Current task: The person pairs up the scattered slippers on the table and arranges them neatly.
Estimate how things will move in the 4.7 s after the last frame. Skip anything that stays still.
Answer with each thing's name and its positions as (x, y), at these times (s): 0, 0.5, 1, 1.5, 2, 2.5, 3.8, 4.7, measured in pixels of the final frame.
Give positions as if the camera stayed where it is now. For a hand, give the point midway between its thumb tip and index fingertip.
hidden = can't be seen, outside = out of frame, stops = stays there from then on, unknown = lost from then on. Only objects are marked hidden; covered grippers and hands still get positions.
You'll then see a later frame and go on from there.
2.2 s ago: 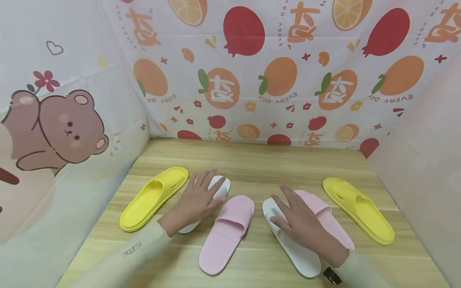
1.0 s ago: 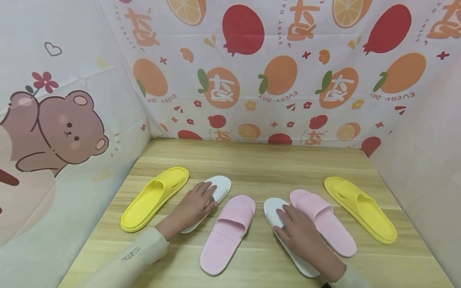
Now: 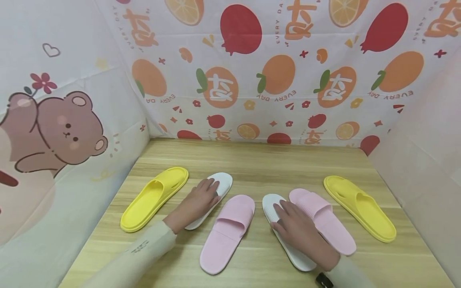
white slipper: (209, 200) (212, 196) (215, 194) (217, 192) (220, 188) (223, 185) (229, 181) (233, 177)
white slipper: (288, 231) (286, 226) (284, 222) (282, 219) (281, 215) (280, 210) (276, 201) (274, 194)
left hand: (207, 190) (210, 187) (213, 184) (215, 181) (219, 178) (222, 176) (226, 172) (230, 167)
right hand: (262, 215) (261, 210) (259, 206) (258, 203) (256, 199) (255, 194) (253, 185) (252, 179)

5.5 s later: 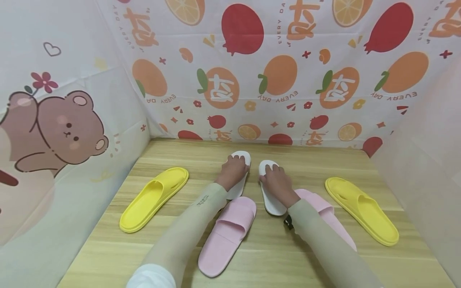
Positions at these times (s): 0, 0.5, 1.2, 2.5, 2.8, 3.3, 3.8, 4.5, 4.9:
white slipper: (237, 174) (239, 173) (242, 171) (244, 166) (245, 165) stops
white slipper: (272, 187) (272, 183) (270, 177) (268, 169) (268, 167) stops
left hand: (233, 166) (235, 164) (237, 161) (240, 156) (241, 155) (241, 153) (241, 152) stops
right hand: (251, 173) (250, 170) (250, 165) (248, 157) (248, 155) (250, 151) (250, 151) stops

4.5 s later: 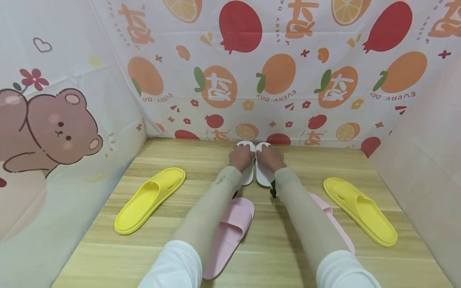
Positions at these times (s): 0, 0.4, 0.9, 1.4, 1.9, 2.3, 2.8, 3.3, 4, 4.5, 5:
pink slipper: (227, 236) (227, 236) (227, 236) (227, 236) (227, 236) (227, 236) (224, 239) (224, 238) (224, 238) (221, 236) (218, 233)
pink slipper: (326, 222) (326, 222) (326, 222) (326, 222) (326, 222) (326, 222) (320, 227) (319, 228) (313, 230) (302, 234) (285, 237)
left hand: (239, 151) (241, 149) (245, 153) (250, 170) (246, 190) (239, 204) (231, 218) (225, 224) (226, 224) (219, 220) (213, 218)
right hand: (248, 151) (249, 148) (256, 156) (263, 173) (275, 196) (281, 208) (297, 212) (300, 214) (292, 214) (282, 215) (267, 217)

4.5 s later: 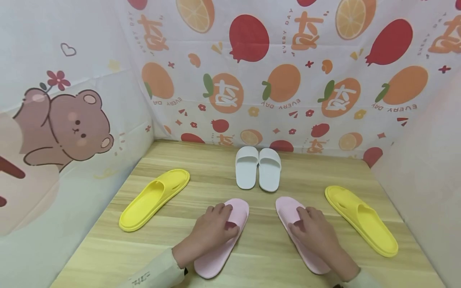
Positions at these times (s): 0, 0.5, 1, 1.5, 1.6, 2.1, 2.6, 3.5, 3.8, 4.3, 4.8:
pink slipper: (223, 238) (219, 235) (217, 234) (217, 232) (217, 232) (212, 230) (207, 229) (198, 221) (195, 218) (194, 212) (194, 207)
pink slipper: (303, 234) (286, 236) (270, 236) (258, 235) (255, 234) (245, 233) (237, 229) (227, 222) (224, 219) (221, 214) (221, 209)
left hand: (222, 221) (216, 218) (214, 216) (213, 215) (213, 215) (208, 212) (203, 211) (194, 205) (191, 202) (190, 196) (189, 191)
right hand: (284, 219) (269, 220) (253, 221) (241, 219) (239, 218) (231, 217) (223, 214) (213, 206) (211, 203) (209, 198) (208, 193)

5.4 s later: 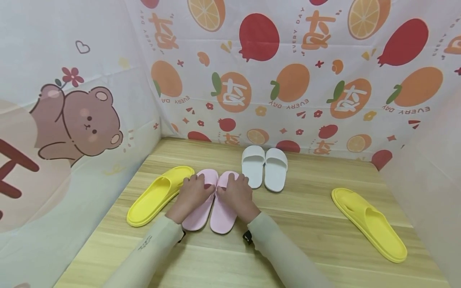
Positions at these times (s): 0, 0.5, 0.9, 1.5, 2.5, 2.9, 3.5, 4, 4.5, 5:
pink slipper: (200, 199) (201, 195) (203, 191) (204, 185) (207, 176) (207, 172) (208, 169) (208, 166) stops
pink slipper: (225, 202) (225, 197) (225, 193) (226, 187) (227, 177) (227, 174) (226, 171) (226, 169) stops
left hand: (196, 183) (196, 180) (196, 177) (197, 172) (200, 163) (200, 161) (200, 156) (201, 154) stops
right hand: (213, 186) (212, 181) (212, 178) (213, 172) (214, 163) (214, 160) (214, 156) (214, 153) stops

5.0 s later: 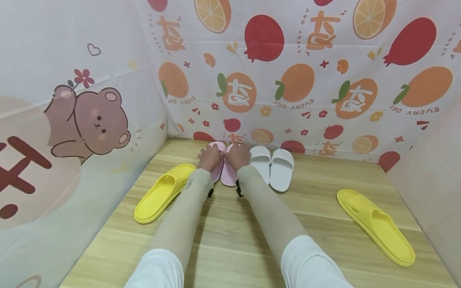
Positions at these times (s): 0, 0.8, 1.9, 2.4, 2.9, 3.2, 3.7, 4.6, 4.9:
left hand: (207, 151) (209, 150) (202, 150) (181, 167) (174, 179) (171, 181) (171, 182) (168, 181) (167, 185)
right hand: (219, 150) (220, 151) (230, 144) (261, 157) (297, 172) (321, 180) (341, 193) (347, 203) (346, 205)

